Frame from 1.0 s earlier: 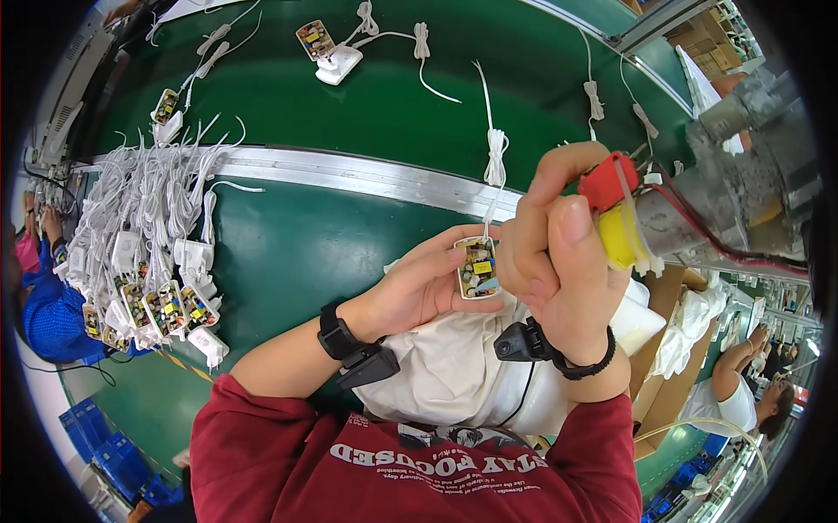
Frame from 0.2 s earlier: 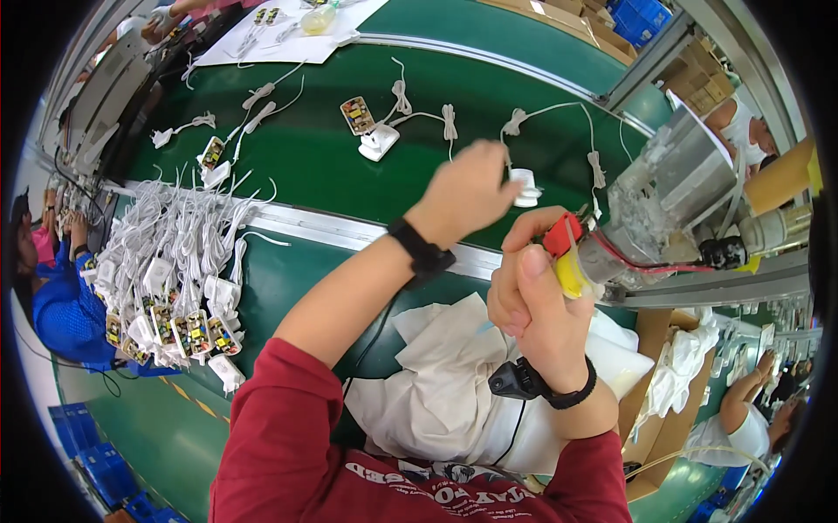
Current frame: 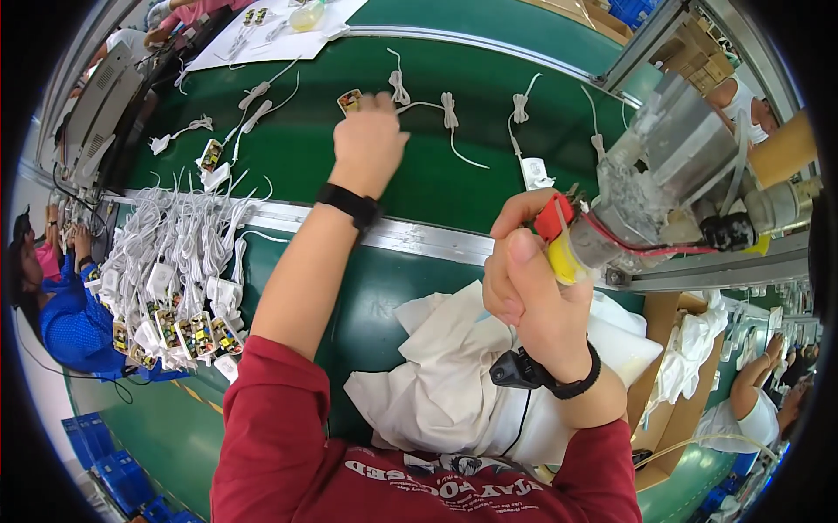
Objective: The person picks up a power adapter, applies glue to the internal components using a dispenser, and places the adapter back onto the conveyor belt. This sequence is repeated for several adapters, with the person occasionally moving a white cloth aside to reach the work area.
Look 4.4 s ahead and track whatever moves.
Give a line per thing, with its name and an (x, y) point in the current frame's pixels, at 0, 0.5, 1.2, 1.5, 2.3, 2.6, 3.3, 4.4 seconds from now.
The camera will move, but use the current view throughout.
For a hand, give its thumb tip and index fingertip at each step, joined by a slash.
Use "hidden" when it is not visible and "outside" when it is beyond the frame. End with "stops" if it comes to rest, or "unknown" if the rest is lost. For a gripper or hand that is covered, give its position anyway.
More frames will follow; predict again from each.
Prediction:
glue dispenser with red switch: (597, 235) (616, 221) (615, 219) (610, 221) (603, 245) (602, 246) (588, 260) (583, 255)
white power adapter with cord: (373, 185) (455, 283) (454, 314) (450, 311) (439, 302) (440, 302) (443, 306) (505, 177)
left hand: (405, 136)/(384, 108) (443, 266)/(466, 259) (471, 336)/(492, 299) unknown
right hand: (515, 231)/(502, 231) (543, 206)/(523, 209) (535, 206)/(531, 211) (527, 209)/(528, 221) (519, 228)/(515, 237) (509, 245)/(511, 237) (502, 252)/(505, 257) (497, 257)/(490, 251)

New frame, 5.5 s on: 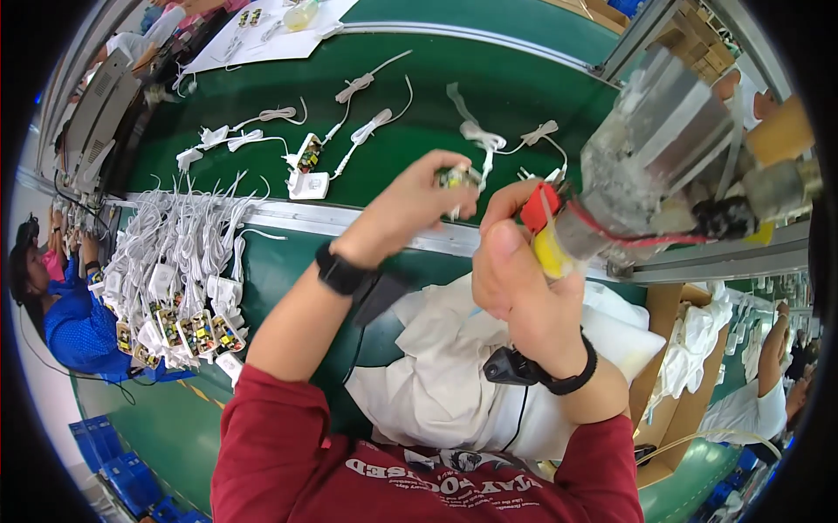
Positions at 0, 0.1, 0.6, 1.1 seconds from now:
glue dispenser with red switch: (584, 229) (596, 215) (605, 207) (596, 210)
white power adapter with cord: (456, 183) (451, 231) (448, 313) (442, 313)
left hand: (476, 187)/(468, 172) (464, 239)/(469, 218) (471, 327)/(484, 290) (468, 331)/(484, 292)
right hand: (496, 222)/(491, 228) (515, 204)/(504, 211) (517, 198)/(513, 199) (509, 205)/(509, 207)

